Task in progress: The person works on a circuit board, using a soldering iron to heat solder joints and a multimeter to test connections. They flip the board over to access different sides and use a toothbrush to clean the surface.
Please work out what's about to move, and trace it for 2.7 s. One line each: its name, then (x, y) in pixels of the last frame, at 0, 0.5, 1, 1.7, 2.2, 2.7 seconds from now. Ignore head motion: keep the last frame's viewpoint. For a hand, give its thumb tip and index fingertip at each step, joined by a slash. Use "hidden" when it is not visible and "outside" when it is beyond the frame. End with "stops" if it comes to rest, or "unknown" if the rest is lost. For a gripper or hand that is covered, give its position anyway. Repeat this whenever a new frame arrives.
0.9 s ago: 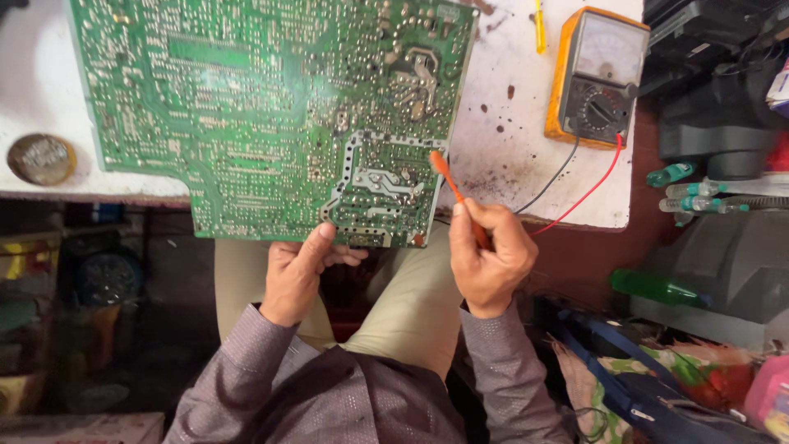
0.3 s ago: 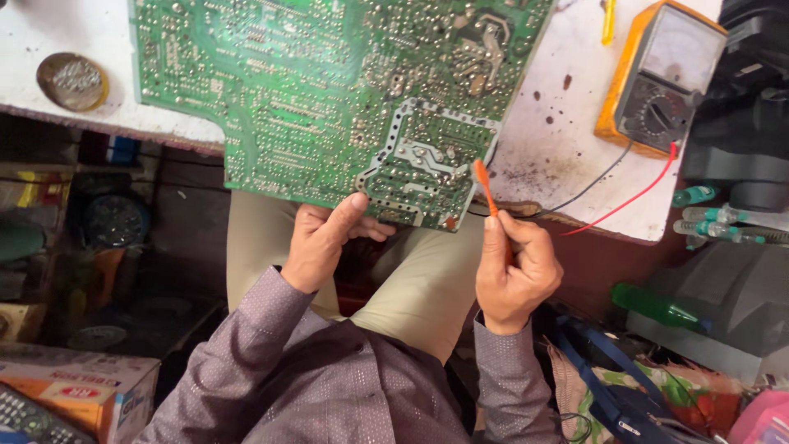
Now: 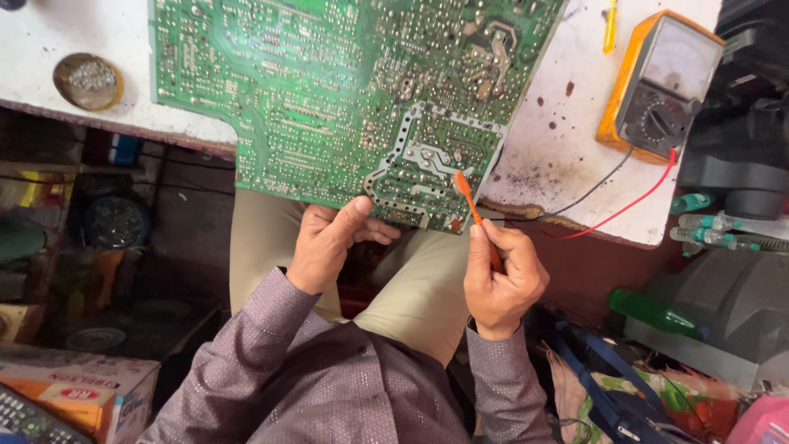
green circuit board: (351, 86) (351, 79) (348, 69) (345, 70) (349, 71) (360, 78)
orange toothbrush: (477, 217) (482, 210) (433, 158) (529, 186) (468, 169) (509, 164)
right hand: (479, 226)/(491, 227) (481, 219)/(494, 212) (440, 174)/(446, 167) (528, 197)/(536, 193) (472, 180)/(481, 172) (511, 173)/(519, 169)

